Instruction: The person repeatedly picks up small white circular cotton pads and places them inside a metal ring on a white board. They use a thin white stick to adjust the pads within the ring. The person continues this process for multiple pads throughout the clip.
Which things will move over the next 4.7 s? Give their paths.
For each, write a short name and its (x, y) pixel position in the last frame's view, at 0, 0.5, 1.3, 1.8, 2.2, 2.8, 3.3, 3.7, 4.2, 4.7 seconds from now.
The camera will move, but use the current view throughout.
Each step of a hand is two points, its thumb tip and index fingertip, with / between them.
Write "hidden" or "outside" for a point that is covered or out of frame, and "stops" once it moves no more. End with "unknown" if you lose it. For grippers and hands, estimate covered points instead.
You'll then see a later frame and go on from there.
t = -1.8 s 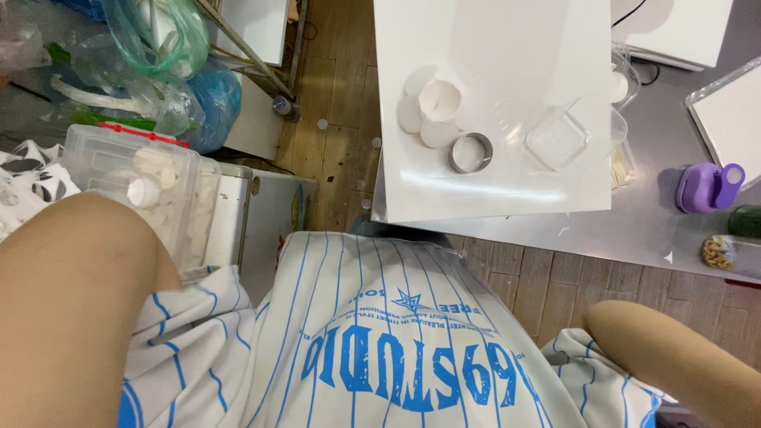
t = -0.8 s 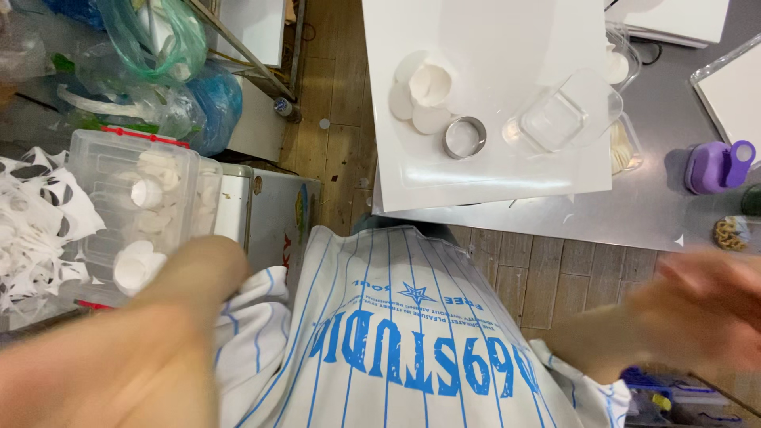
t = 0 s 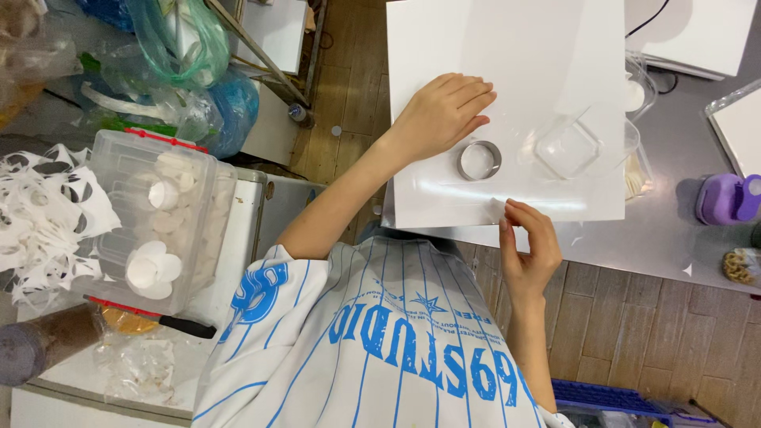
white paper flower: hidden hidden (479, 165) (487, 149) (458, 111) (336, 141) (213, 172) stops
metal ring: (479, 160) (479, 160) (479, 160) (479, 160) (479, 160) (479, 160) (479, 160) (566, 78) (508, 118) (500, 124)
left hand: (487, 123)/(492, 94) (478, 144)/(497, 101) (401, 133)/(482, 122) (447, 156)/(458, 132) (439, 133)/(432, 97) (460, 44)/outside (554, 178)/(574, 113) (519, 126)/(516, 78) (484, 152)/(468, 98) (479, 159)/(463, 105)
right hand: (503, 218)/(510, 208) (500, 217)/(504, 206) (483, 190)/(495, 167) (499, 189)/(509, 157) (487, 197)/(508, 168) (505, 211)/(510, 189) (512, 227)/(521, 222) (557, 200)/(566, 196) (528, 156)/(529, 149) (634, 139)/(628, 144)

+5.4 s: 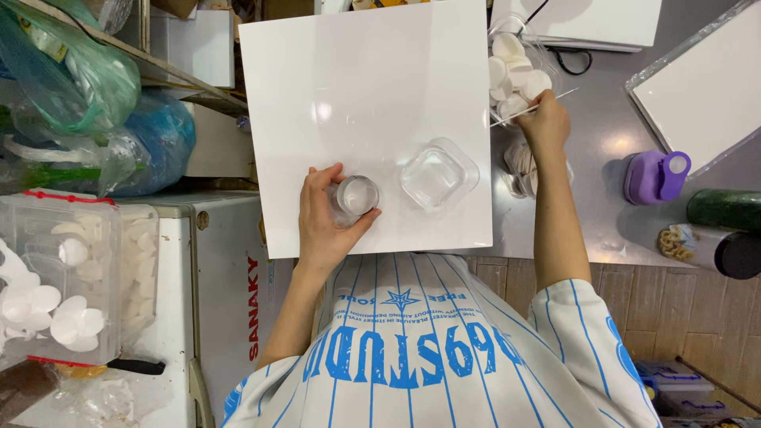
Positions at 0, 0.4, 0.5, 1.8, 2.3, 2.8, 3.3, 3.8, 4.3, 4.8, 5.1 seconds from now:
metal ring: (356, 196) (352, 196) (350, 198) (398, 227) stops
small clear lidded container: (432, 177) (432, 177) (432, 177) (465, 179) (435, 153) stops
thin white brush: (535, 107) (554, 105) (565, 103) (533, 209) (540, 223) (542, 287) (497, 256) (501, 230) (464, 223) stops
white square board: (371, 133) (371, 133) (371, 133) (371, 133) (401, 158) (423, 152) (407, 148) stops
stack of white round pads: hidden (523, 113) (531, 120) hidden (361, 140) (346, 146) (328, 154) stops
white round pad: hidden hidden hidden hidden hidden hidden (442, 228) (444, 213) (414, 213) (415, 212) (421, 217)
left hand: (377, 212)/(340, 167) (375, 213)/(342, 168) (376, 215)/(342, 169) (374, 151)/(403, 106) (366, 162)/(378, 111) (378, 163)/(380, 107) (448, 258)/(442, 202) (407, 227)/(393, 219) (399, 217)/(394, 230) (401, 218)/(393, 231) (417, 222)/(405, 222)
right hand: (517, 112)/(534, 103) (521, 117)/(545, 106) (534, 121)/(557, 110) (475, 193)/(529, 195) (519, 204)/(546, 182) (558, 283)/(556, 226) (459, 226)/(466, 219) (459, 208)/(460, 193) (427, 206)/(436, 171) stops

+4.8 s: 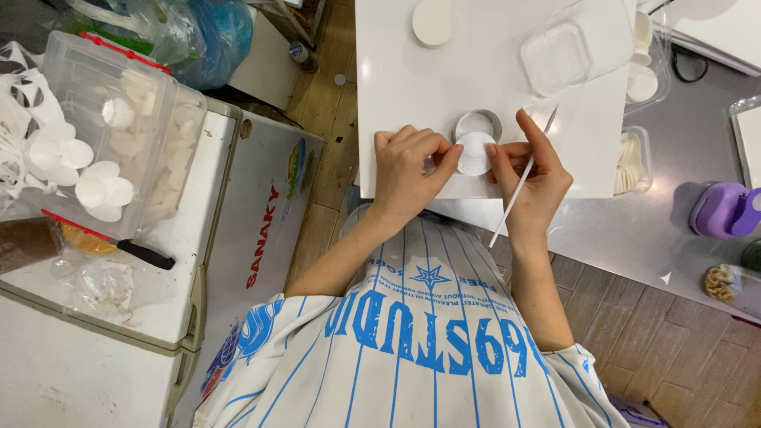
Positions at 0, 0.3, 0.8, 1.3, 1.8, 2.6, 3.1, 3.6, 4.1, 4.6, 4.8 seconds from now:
thin white brush: (523, 178) (523, 178) (516, 161) (529, 176) (656, 140) (631, 141) (593, 173) (607, 178) (527, 176) (521, 167) (522, 167)
white round pad: hidden hidden hidden hidden hidden hidden hidden (544, 152) (466, 164) (462, 159) (463, 158)
left hand: (462, 151)/(446, 164) (481, 158)/(468, 154) (479, 161)/(468, 154) (462, 161)/(473, 140) (466, 108)/(465, 67) (444, 67)/(428, 6) (502, 148)/(498, 73) (483, 156)/(480, 151) (449, 155)/(436, 158) stops
right hand: (491, 149)/(520, 113) (490, 148)/(519, 113) (488, 154)/(491, 146) (488, 157)/(495, 134) (650, 87)/(639, 83) (620, 111)/(630, 95) (549, 150)/(573, 155) (556, 149)/(585, 162) (484, 160)/(514, 169) (481, 150)/(513, 162) (480, 151)/(513, 161)

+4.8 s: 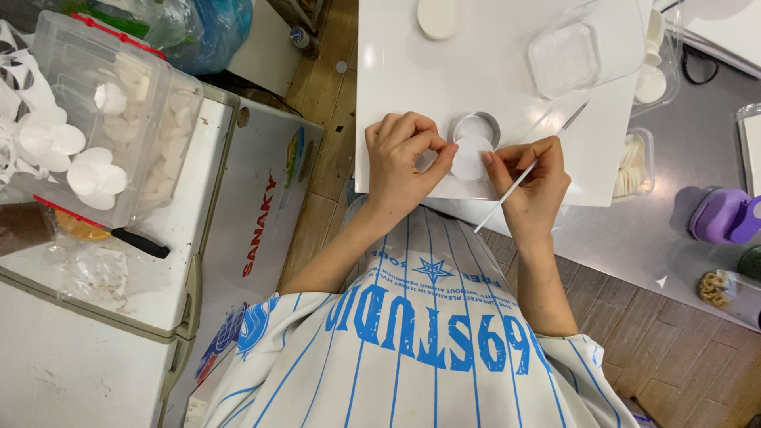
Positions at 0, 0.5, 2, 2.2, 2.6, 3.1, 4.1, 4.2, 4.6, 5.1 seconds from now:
metal ring: (477, 131) (477, 131) (488, 143) (490, 143) (493, 143) (492, 144) (485, 144) (482, 141) (475, 150) (466, 140)
thin white brush: (530, 169) (536, 166) (575, 182) (566, 168) (593, 171) (584, 165) (548, 180) (558, 179) (691, 123) (661, 79)
left hand: (456, 150)/(444, 157) (472, 160)/(463, 155) (472, 166)/(468, 161) (474, 168)/(468, 163) (473, 170)/(466, 164) (473, 170)/(468, 162) (469, 175)/(467, 157) (482, 178)/(475, 164) (466, 171)/(458, 173) (456, 54)/outside
right hand: (488, 151)/(521, 163) (486, 154)/(520, 161) (563, 164)/(525, 141) (556, 166)/(515, 156) (572, 168)/(514, 168) (546, 168)/(507, 165) (511, 162)/(518, 162) (525, 149)/(531, 148) (643, 83)/(638, 89) (611, 73)/(618, 80)

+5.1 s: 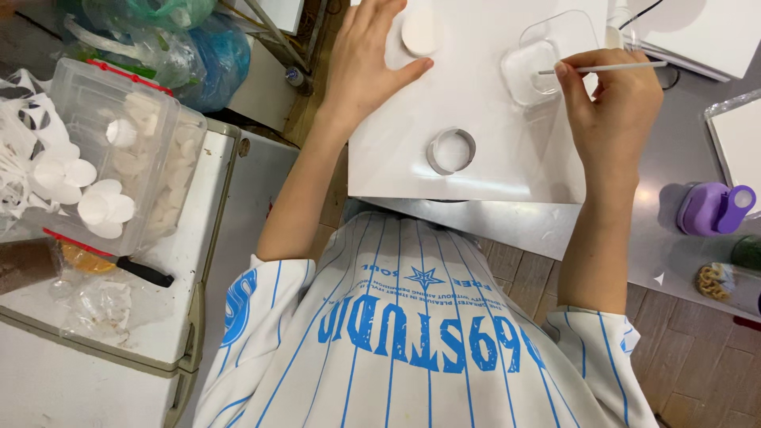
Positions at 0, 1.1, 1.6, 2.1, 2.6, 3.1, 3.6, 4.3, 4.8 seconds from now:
thin white brush: (606, 68) (559, 163) (528, 178) (495, 164) (493, 164) (496, 162) (478, 164) (606, 29) (575, 160)
white round pad: hidden (504, 139) (473, 171) (436, 161) (433, 162) (439, 163) (444, 168) hidden hidden
left hand: (426, 65)/(404, 5) (480, 177)/(460, 138) (424, 161)/(418, 157) (423, 155)/(411, 162) (421, 155)/(410, 163) (438, 164)/(431, 156) (437, 170)/(427, 160) (444, 164)/(437, 164) (446, 173)/(434, 168)
right hand: (563, 67)/(570, 73) (515, 140)/(530, 128) (488, 159)/(499, 143) (452, 154)/(471, 120) (449, 155)/(469, 120) (451, 153)/(473, 123) (454, 160)/(452, 154) (571, 9)/(570, 42) (507, 159)/(520, 153)

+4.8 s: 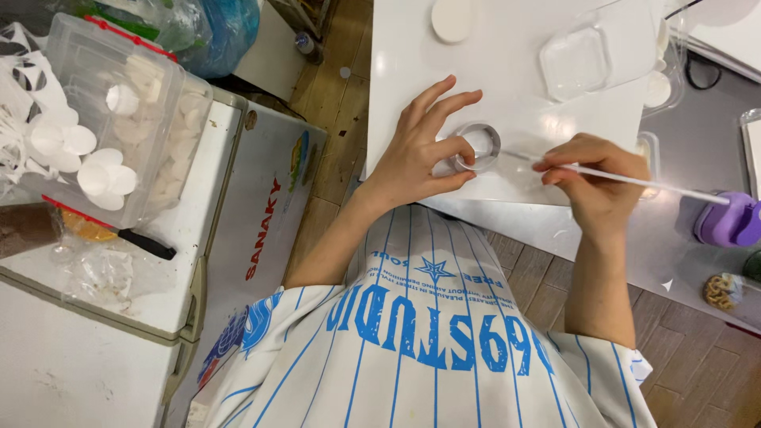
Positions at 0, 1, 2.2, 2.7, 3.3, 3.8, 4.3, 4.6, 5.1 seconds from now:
thin white brush: (614, 177) (570, 171) (545, 169) (555, 182) (573, 206) (519, 231) (538, 184) stops
white round pad: hidden hidden hidden hidden (457, 47) (466, 206) (480, 165) stops
left hand: (470, 174)/(458, 168) (467, 174)/(458, 168) (466, 161)/(481, 127) (460, 48)/outside (463, 93)/(459, 14) (463, 205)/(465, 170) (468, 157)/(454, 136) (467, 154)/(453, 136) (478, 169)/(468, 162)
right hand: (540, 168)/(554, 162) (501, 169)/(510, 169) (517, 151)/(517, 144) outside (527, 227)/(542, 215) (480, 206)/(512, 218) (504, 154)/(532, 173) (503, 152)/(532, 171) (494, 157)/(524, 173)

